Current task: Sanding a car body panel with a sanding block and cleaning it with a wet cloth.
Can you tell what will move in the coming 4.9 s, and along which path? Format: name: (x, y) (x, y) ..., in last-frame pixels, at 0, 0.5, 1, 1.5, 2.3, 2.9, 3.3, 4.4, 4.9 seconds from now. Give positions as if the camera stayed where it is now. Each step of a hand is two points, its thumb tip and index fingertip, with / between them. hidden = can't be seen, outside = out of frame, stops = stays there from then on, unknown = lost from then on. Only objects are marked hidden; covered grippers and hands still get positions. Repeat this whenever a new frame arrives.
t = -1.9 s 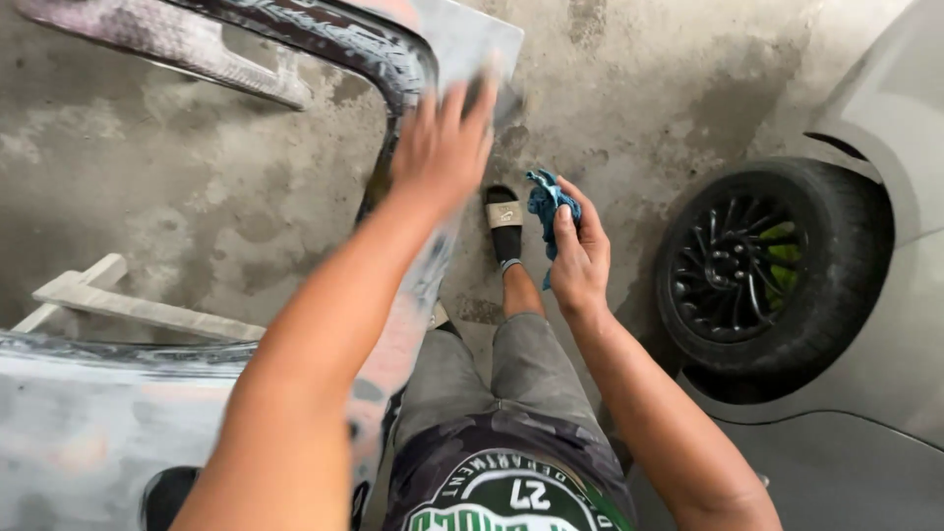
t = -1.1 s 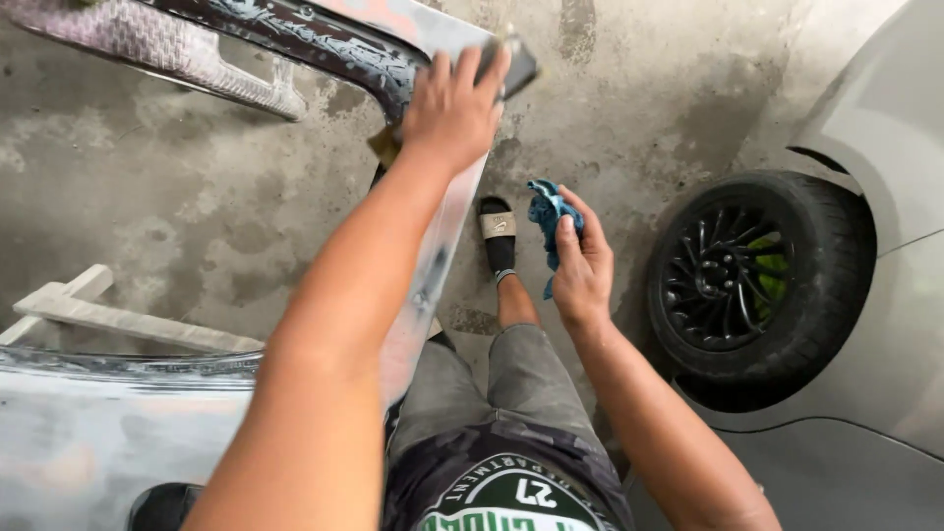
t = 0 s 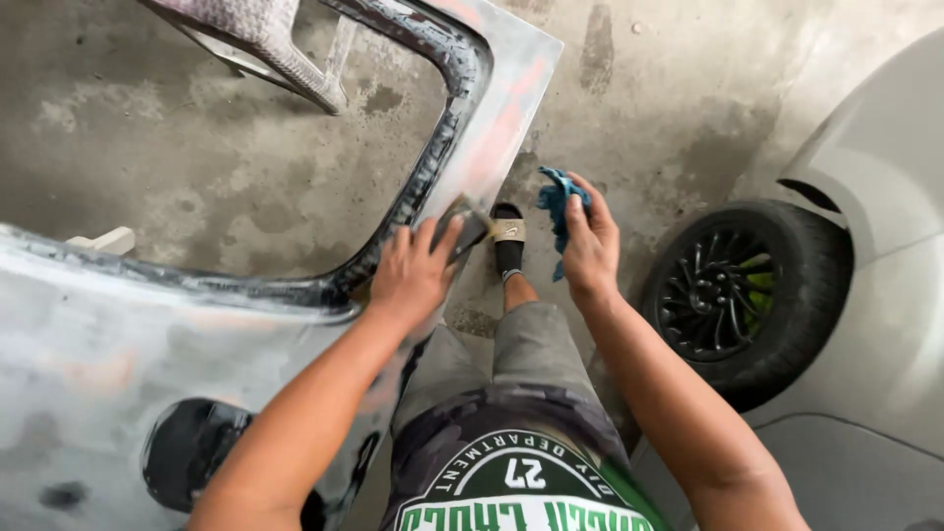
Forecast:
sanding block with sandpaper: (443, 248) (420, 317) (430, 286) (434, 283) (473, 77) (474, 81) (470, 211) (490, 136) (497, 60)
blue cloth: (558, 207) (448, 328) (321, 362) (356, 323) (419, 226) (423, 225) (427, 223) (440, 207) (441, 205)
left hand: (453, 271)/(460, 220) (404, 345)/(382, 304) (333, 370)/(337, 357) (370, 332)/(347, 301) (428, 236)/(404, 191) (430, 235)/(408, 191) (431, 231)/(411, 189) (441, 210)/(423, 167) (442, 210)/(424, 166)
right hand: (573, 198)/(567, 176) (452, 322)/(452, 295) (400, 291)/(489, 277) (421, 304)/(429, 250) (455, 102)/(462, 50) (459, 90)/(471, 49) (461, 231)/(463, 182) (478, 148)/(485, 96) (486, 82)/(498, 35)

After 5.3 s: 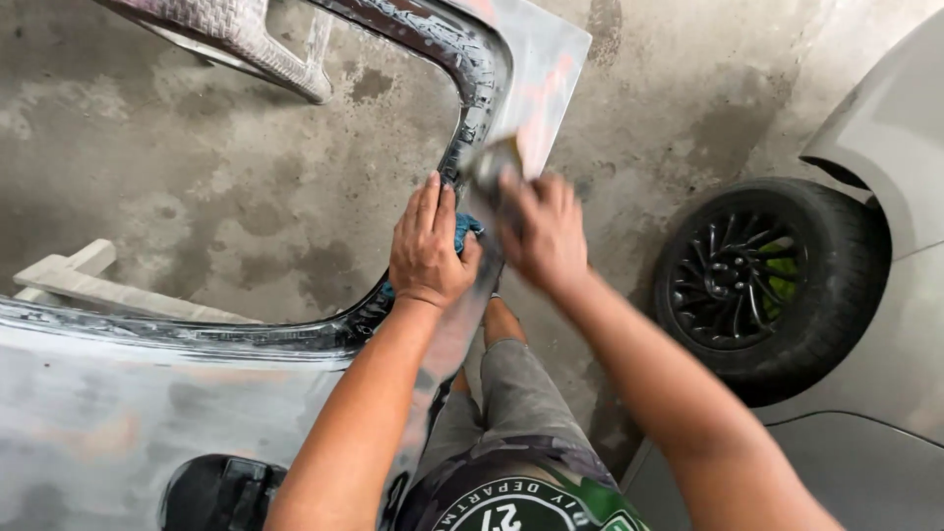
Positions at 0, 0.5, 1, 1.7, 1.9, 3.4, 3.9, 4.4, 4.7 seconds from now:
sanding block with sandpaper: (507, 195) (512, 206) (526, 70) (529, 72) (511, 240) (490, 176) (481, 271) (527, 93) (479, 223)
blue cloth: (466, 232) (470, 233) (466, 235) (470, 236) (468, 235) (445, 275) stops
left hand: (472, 235)/(448, 184) (475, 234)/(451, 184) (475, 239)/(450, 189) (475, 241)/(448, 186) (473, 242)/(448, 186) (452, 283)/(419, 224) stops
right hand: (506, 226)/(510, 174) (504, 240)/(506, 187) (509, 99)/(521, 42) (519, 106)/(529, 53) (501, 273)/(501, 223) (482, 200)/(493, 158) (473, 304)/(468, 259) (517, 99)/(545, 55) (476, 250)/(473, 207)

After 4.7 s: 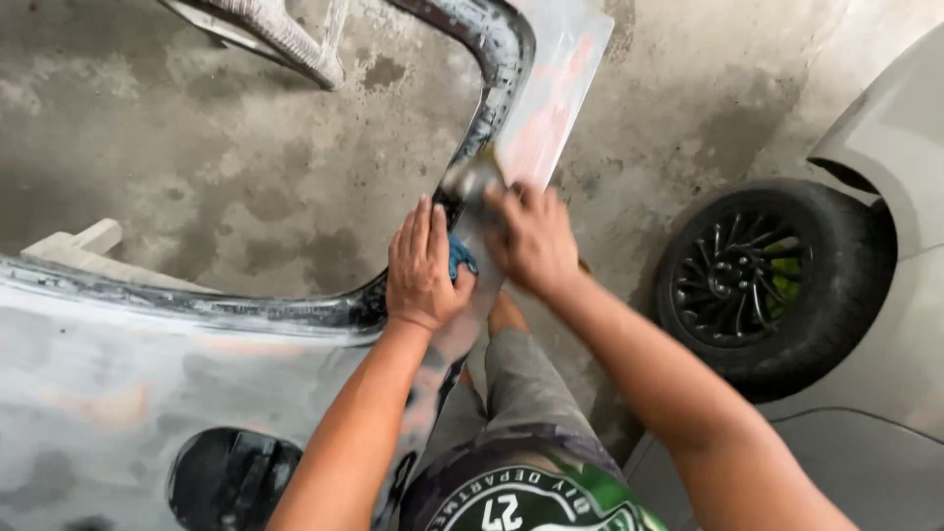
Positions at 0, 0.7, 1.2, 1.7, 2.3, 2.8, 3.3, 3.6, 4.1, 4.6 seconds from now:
sanding block with sandpaper: (496, 204) (513, 174) (502, 228) (560, 52) (594, 40) (520, 168) (493, 228) (538, 63) (523, 174) (500, 238)
right hand: (491, 231)/(491, 187) (503, 205)/(511, 161) (500, 250)/(504, 207) (547, 51)/outside (572, 25)/outside (511, 194)/(522, 146) (495, 252)/(494, 208) (520, 72)/(543, 24) (511, 203)/(525, 154) (494, 255)/(499, 211)

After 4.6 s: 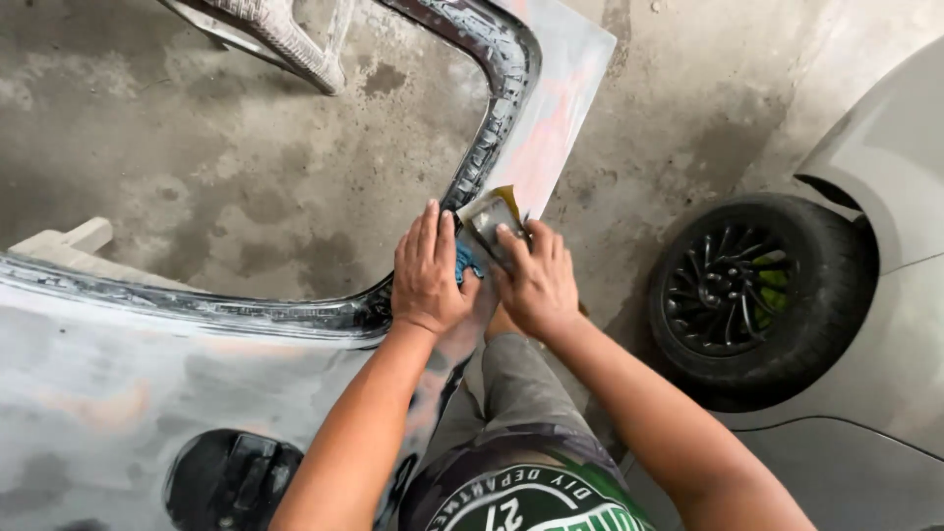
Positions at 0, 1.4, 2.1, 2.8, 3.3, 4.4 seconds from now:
sanding block with sandpaper: (506, 243) (564, 288) (646, 170) (609, 244) (496, 342) (646, 246)
blue cloth: (465, 261) (474, 311) (601, 33) (482, 282) (509, 408) (672, 255)
left hand: (471, 268)/(447, 208) (496, 347)/(500, 303) (612, 71)/(622, 12) (484, 313)/(499, 277) (503, 426)/(490, 389) (750, 343)/(736, 306)
right hand: (500, 259)/(506, 217) (550, 263)/(569, 230) (641, 144)/(653, 118) (619, 211)/(614, 188) (513, 310)/(499, 299) (677, 221)/(648, 225)

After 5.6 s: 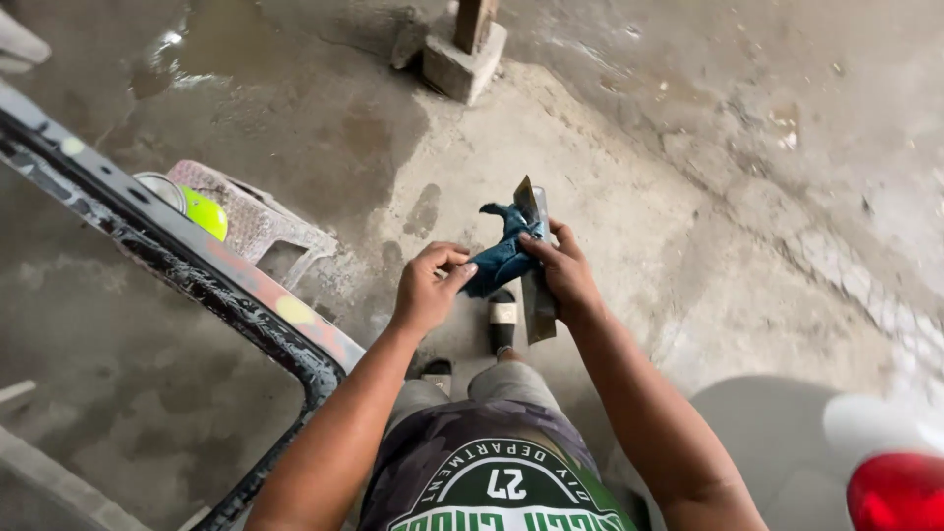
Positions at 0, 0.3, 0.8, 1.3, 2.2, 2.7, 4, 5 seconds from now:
sanding block with sandpaper: (535, 263) (539, 167) (389, 30) outside outside outside outside outside
blue cloth: (503, 254) (475, 163) (373, 27) outside outside outside outside outside
left hand: (472, 267)/(469, 261) (415, 161)/(414, 165) (374, 117)/(323, 90) outside outside outside outside outside
right hand: (528, 235)/(533, 219) (530, 144)/(529, 136) (374, 4)/(366, 9) outside outside outside outside outside

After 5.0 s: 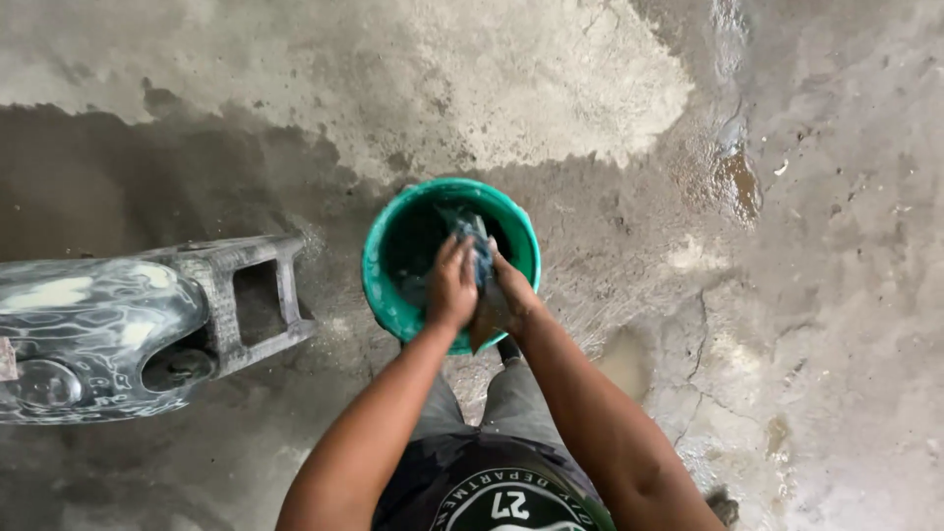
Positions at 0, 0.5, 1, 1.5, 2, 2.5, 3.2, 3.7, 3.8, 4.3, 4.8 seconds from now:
sanding block with sandpaper: (484, 283) (468, 294) (481, 291) (461, 311) (456, 286) (473, 314) (503, 356) (570, 385) (576, 390) outside outside
blue cloth: (474, 251) (466, 264) (460, 275) (463, 280) (467, 287) (457, 304) (499, 295) (584, 334) (600, 343) (627, 530) outside
left hand: (472, 255)/(470, 239) (423, 230)/(423, 236) (455, 270)/(458, 267) (448, 287)/(439, 290) (461, 297)/(452, 274) (461, 300)/(443, 294) (508, 304)/(499, 292) (581, 343)/(579, 347) (598, 355)/(598, 358) outside/(608, 527) outside
right hand: (489, 245)/(467, 258) (472, 257)/(464, 262) (481, 248)/(454, 261) (461, 275)/(459, 286) (470, 259)/(452, 272) (479, 279)/(461, 283) (522, 331)/(525, 301) (594, 363)/(609, 344) (610, 376)/(623, 360) outside outside

